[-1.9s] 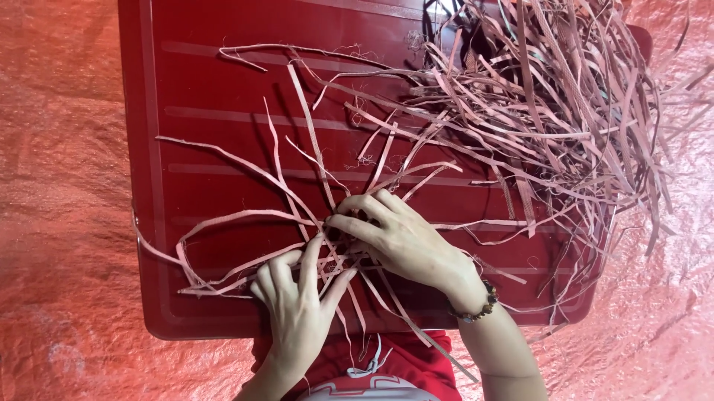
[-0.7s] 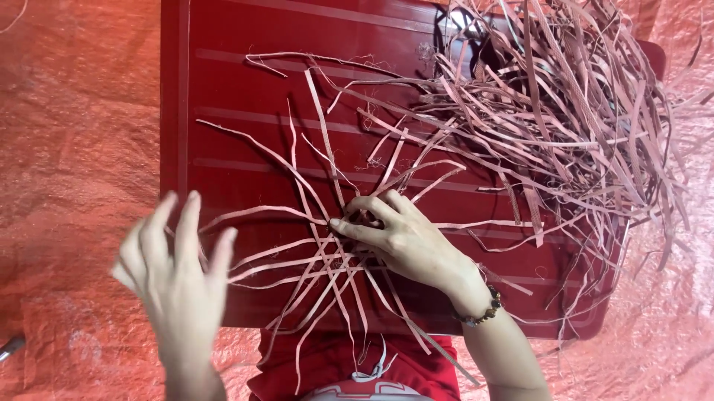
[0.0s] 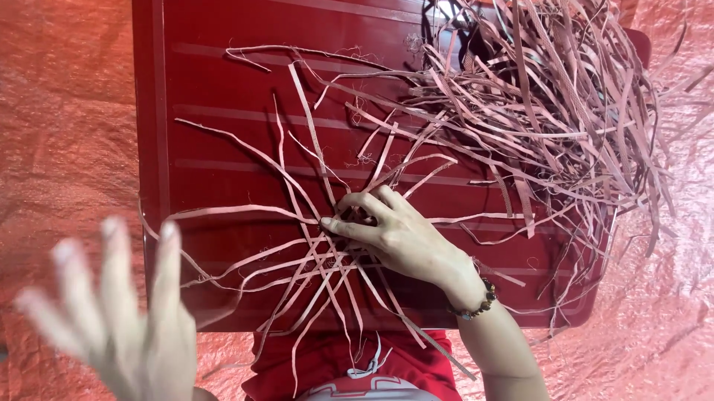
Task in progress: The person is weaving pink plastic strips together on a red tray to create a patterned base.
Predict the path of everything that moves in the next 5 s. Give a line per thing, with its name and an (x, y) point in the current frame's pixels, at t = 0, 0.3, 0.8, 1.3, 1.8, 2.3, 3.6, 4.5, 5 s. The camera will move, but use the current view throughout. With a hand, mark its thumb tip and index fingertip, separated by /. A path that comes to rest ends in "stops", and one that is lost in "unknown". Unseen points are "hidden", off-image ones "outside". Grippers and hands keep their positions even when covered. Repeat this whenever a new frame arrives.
woven pink strip base: (338, 248) (338, 249) (340, 245) (338, 247) (344, 247) (344, 246) (346, 249) (348, 245) (351, 239)
left hand: (141, 263)/(177, 229) (311, 286)/(296, 265) (347, 269)/(305, 248) (349, 270)/(311, 245) (347, 276)/(317, 248) (306, 264)/(325, 238) (333, 265)/(336, 237) (337, 259)/(336, 236) (338, 255)/(337, 222)
right hand: (351, 237)/(323, 221) (354, 237)/(324, 221) (352, 234)/(340, 215) (376, 229)/(320, 232) (360, 249)/(340, 220) (356, 273)/(338, 227) (359, 274)/(341, 221) (356, 252)/(344, 221) (369, 247)/(370, 215)

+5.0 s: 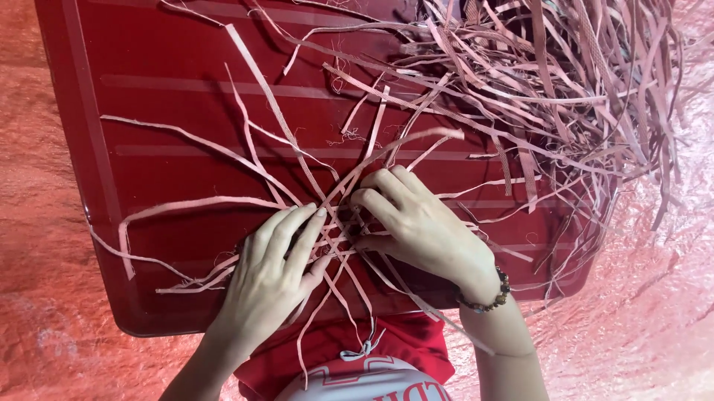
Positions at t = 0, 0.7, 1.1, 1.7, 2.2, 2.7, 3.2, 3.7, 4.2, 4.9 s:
left hand: (325, 248)/(321, 214) (334, 247)/(325, 212) (334, 247)/(326, 214) (335, 246)/(329, 219) (348, 266)/(323, 241) (335, 257)/(319, 240) (337, 260)/(321, 241) (331, 258)/(321, 239) (336, 259)/(295, 238) (336, 259)/(301, 239)
right hand: (358, 239)/(358, 205) (381, 208)/(373, 210) (375, 206)/(373, 210) (373, 210)/(374, 212) (376, 214)/(350, 209) (360, 235)/(346, 213) (346, 229)/(353, 217) (345, 227)/(353, 220) (341, 231)/(322, 195) (345, 230)/(325, 202)

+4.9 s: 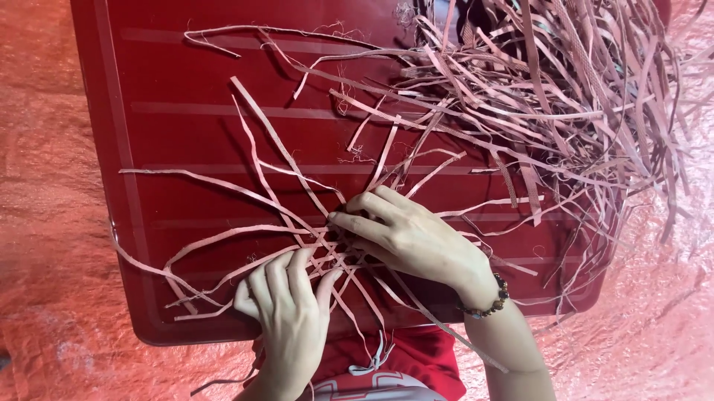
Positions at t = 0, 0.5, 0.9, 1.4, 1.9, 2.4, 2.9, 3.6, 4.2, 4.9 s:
left hand: (341, 270)/(307, 250) (348, 272)/(310, 252) (352, 273)/(316, 241) (351, 271)/(316, 241) (354, 269)/(317, 240) (352, 268)/(316, 242) (358, 266)/(316, 241) (347, 283)/(315, 242) (344, 286)/(296, 265) (333, 284)/(298, 263)
right hand: (349, 241)/(329, 215) (365, 259)/(339, 216) (375, 260)/(334, 221) (369, 251)/(334, 220) (369, 247)/(338, 222) (366, 258)/(336, 227) (364, 254)/(337, 229) (370, 255)/(336, 227) (366, 255)/(336, 227) (387, 243)/(387, 230)

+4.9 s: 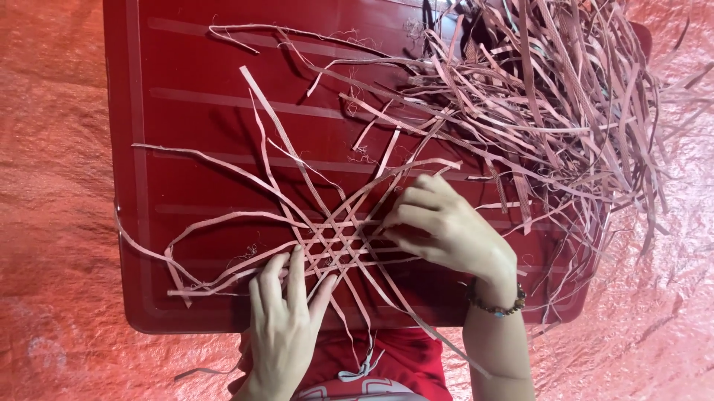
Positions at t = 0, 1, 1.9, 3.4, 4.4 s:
left hand: (332, 277)/(300, 253) (324, 277)/(356, 244) (305, 266)/(332, 242) (290, 270)/(327, 239) (308, 281)/(306, 244)
right hand: (388, 237)/(388, 225) (379, 237)/(382, 228) (379, 239)/(383, 229) (451, 236)/(454, 232) (489, 310)/(493, 304)

